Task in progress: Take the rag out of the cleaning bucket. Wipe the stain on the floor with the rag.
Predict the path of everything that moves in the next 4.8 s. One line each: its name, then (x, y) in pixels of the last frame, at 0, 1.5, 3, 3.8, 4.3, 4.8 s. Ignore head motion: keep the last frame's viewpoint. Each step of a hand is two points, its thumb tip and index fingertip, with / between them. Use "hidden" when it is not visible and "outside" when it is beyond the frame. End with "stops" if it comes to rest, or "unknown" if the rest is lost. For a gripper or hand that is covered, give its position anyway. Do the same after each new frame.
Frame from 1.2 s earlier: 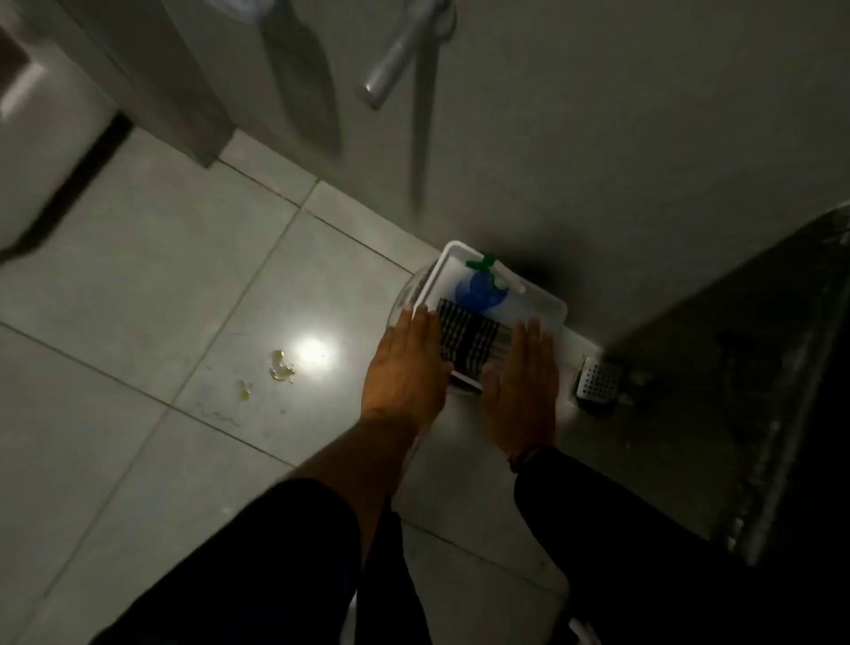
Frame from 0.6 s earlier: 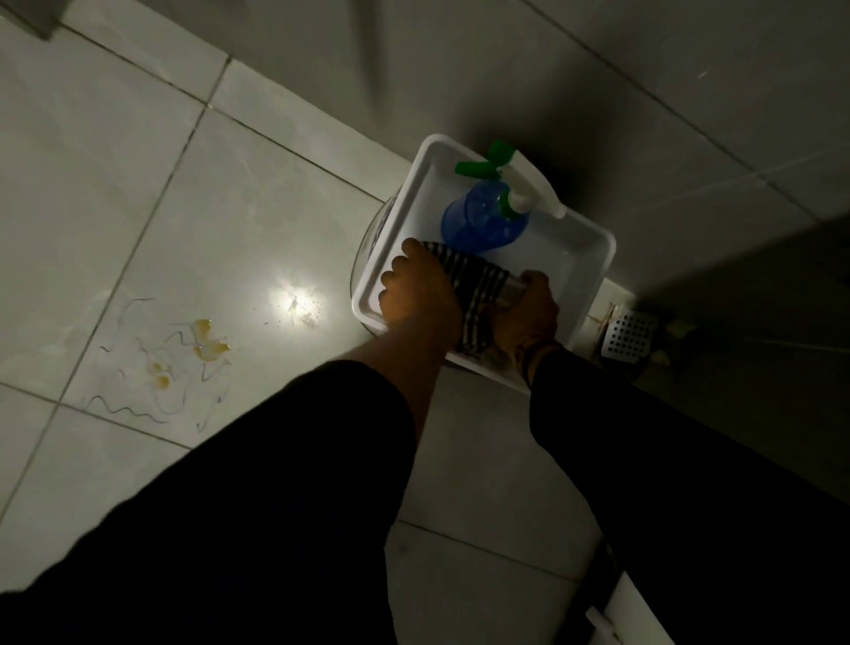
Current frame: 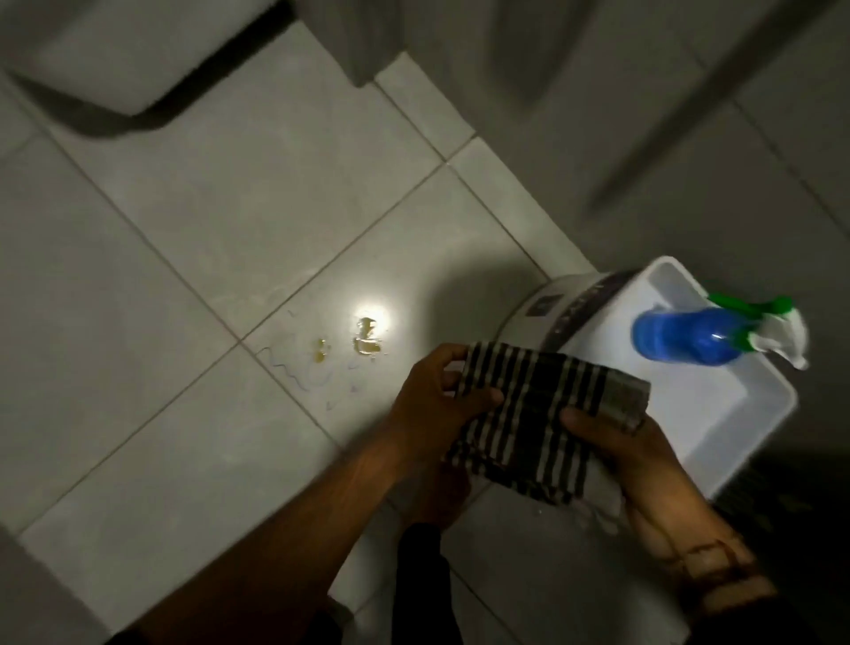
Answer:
black and white checkered rag: (538, 419) (298, 345) (375, 369) (314, 273) (353, 282) (331, 440)
left hand: (500, 394)/(482, 354) (247, 413)/(219, 390) stops
right hand: (571, 417)/(554, 388) (281, 354)/(278, 319) (369, 389)/(374, 352) (298, 282)/(314, 248) (347, 297)/(361, 268) (330, 468)/(314, 437)

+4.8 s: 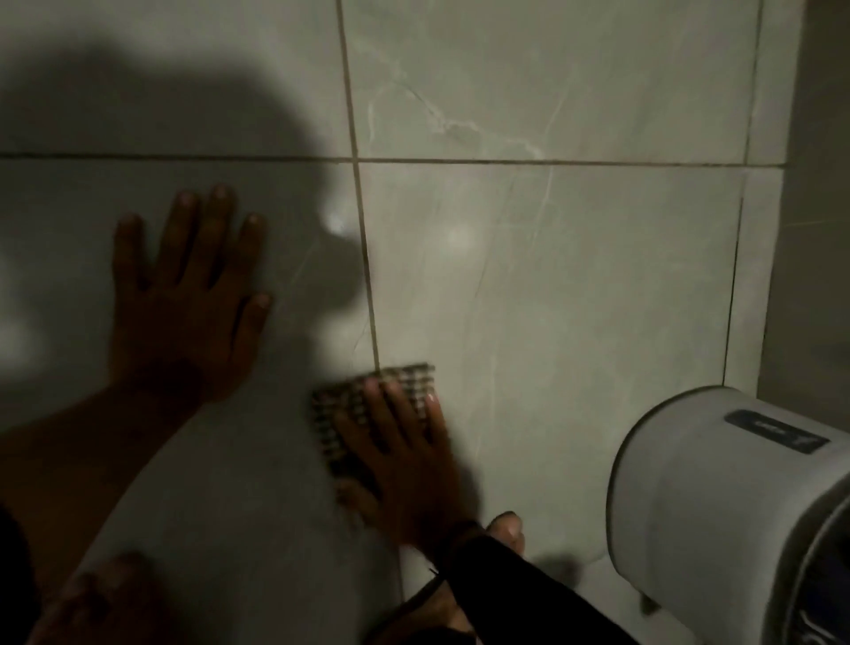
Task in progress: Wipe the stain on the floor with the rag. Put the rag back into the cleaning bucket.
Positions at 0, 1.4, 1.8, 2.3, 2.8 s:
black and white checkered rag: (377, 428) (549, 563) outside outside outside
left hand: (255, 293)/(238, 213) (633, 544)/(487, 520) outside outside outside
right hand: (342, 471)/(346, 404) (616, 492)/(526, 479) outside outside outside

